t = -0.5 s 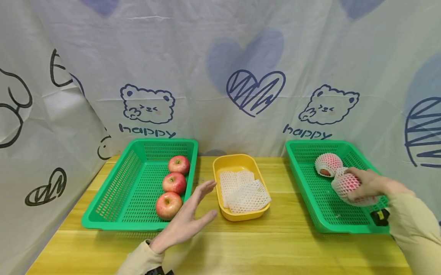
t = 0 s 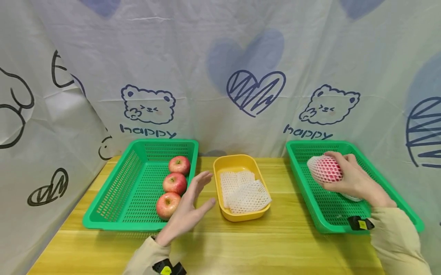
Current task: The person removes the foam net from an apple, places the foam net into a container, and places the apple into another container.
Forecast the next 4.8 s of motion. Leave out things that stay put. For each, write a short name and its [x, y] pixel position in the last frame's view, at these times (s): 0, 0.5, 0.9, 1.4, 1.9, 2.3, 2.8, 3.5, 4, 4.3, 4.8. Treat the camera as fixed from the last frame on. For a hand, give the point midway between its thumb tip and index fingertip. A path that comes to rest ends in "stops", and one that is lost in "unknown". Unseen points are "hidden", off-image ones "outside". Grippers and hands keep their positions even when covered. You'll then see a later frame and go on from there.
deep red apple: [328, 170] [291, 175] [267, 182] [252, 189] [247, 191] [244, 191] [239, 192] [232, 191] [238, 189] [245, 192] [246, 195]
white foam net: [325, 169] [289, 174] [265, 182] [250, 189] [245, 191] [244, 192] [240, 192] [233, 191] [238, 189] [245, 193] [246, 196]
left hand: [212, 183] [216, 177] [224, 179] [228, 184] [229, 186] [230, 189] [229, 189] [230, 189] [233, 190] [223, 188] [227, 194]
right hand: [315, 168] [284, 171] [263, 179] [250, 187] [246, 189] [247, 189] [249, 192] [247, 195] [247, 191] [250, 192] [252, 193]

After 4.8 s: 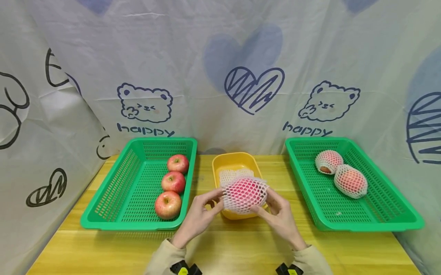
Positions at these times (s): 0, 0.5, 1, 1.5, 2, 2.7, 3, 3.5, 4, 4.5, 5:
deep red apple: [245, 194] [239, 199] [236, 200] [236, 201] [235, 202] [234, 203] [234, 203] [233, 202] stops
white foam net: [245, 195] [239, 201] [238, 202] [239, 203] [238, 204] [238, 205] [239, 205] [240, 204] [241, 203] [243, 203] [245, 202]
left hand: [226, 193] [227, 200] [229, 201] [228, 203] [228, 205] [228, 205] [230, 204] [228, 202] [226, 200] stops
right hand: [251, 192] [245, 199] [244, 200] [246, 201] [251, 198] [250, 198] [252, 196] [256, 195] [257, 195] stops

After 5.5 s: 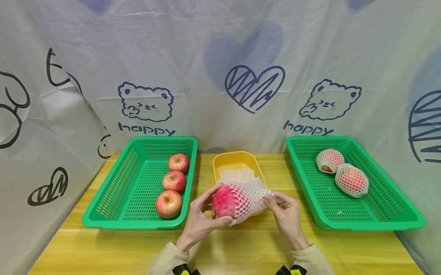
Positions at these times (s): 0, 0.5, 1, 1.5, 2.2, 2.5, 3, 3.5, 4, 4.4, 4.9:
deep red apple: [229, 202] [228, 201] [226, 200] [218, 197] [213, 199] [213, 200] [212, 201] [210, 201] [209, 202] [208, 202] [204, 198]
white foam net: [248, 201] [251, 199] [253, 198] [257, 188] [255, 173] [251, 166] [241, 163] [237, 174] [236, 181] stops
left hand: [227, 196] [226, 195] [222, 192] [212, 189] [209, 186] [209, 188] [209, 189] [207, 190] [206, 191] [206, 191] [202, 191]
right hand: [260, 193] [260, 192] [262, 191] [269, 183] [267, 172] [261, 169] [253, 170] [238, 173] [234, 189] [236, 190] [237, 198]

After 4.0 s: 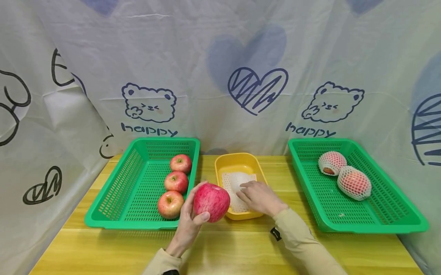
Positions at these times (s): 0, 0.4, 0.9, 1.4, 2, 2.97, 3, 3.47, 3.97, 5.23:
deep red apple: [211, 202] [210, 203] [206, 199] [200, 198] [173, 186] [142, 192] [141, 192] [140, 198] [140, 202] [138, 205]
left hand: [209, 192] [208, 192] [204, 192] [201, 191] [177, 182] [147, 185] [146, 186] [147, 191] [148, 196] [176, 186]
right hand: [236, 190] [238, 191] [239, 199] [239, 195] [242, 193] [248, 197] [248, 197] [249, 198] [249, 199] [302, 162]

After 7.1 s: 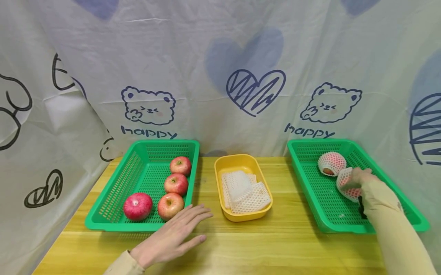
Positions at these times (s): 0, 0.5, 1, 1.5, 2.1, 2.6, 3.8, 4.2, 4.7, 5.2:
pale red apple: hidden hidden [350, 179] [330, 165] [291, 183] [257, 202] [236, 211] [237, 213] [240, 217] [247, 208]
white foam net: hidden hidden [349, 178] [328, 164] [291, 183] [258, 202] [236, 211] [237, 213] [240, 218] [247, 208]
left hand: [210, 220] [210, 218] [216, 223] [227, 219] [235, 208] [232, 196] [231, 198] [231, 198] [230, 201] [228, 197]

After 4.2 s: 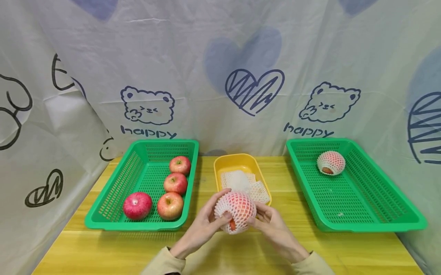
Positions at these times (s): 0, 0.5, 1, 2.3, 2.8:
pale red apple: [236, 212] [238, 216] [245, 206] [240, 210] [239, 212]
white foam net: [236, 212] [238, 217] [245, 206] [240, 211] [240, 213]
left hand: [230, 197] [229, 200] [227, 196] [228, 211] [231, 212]

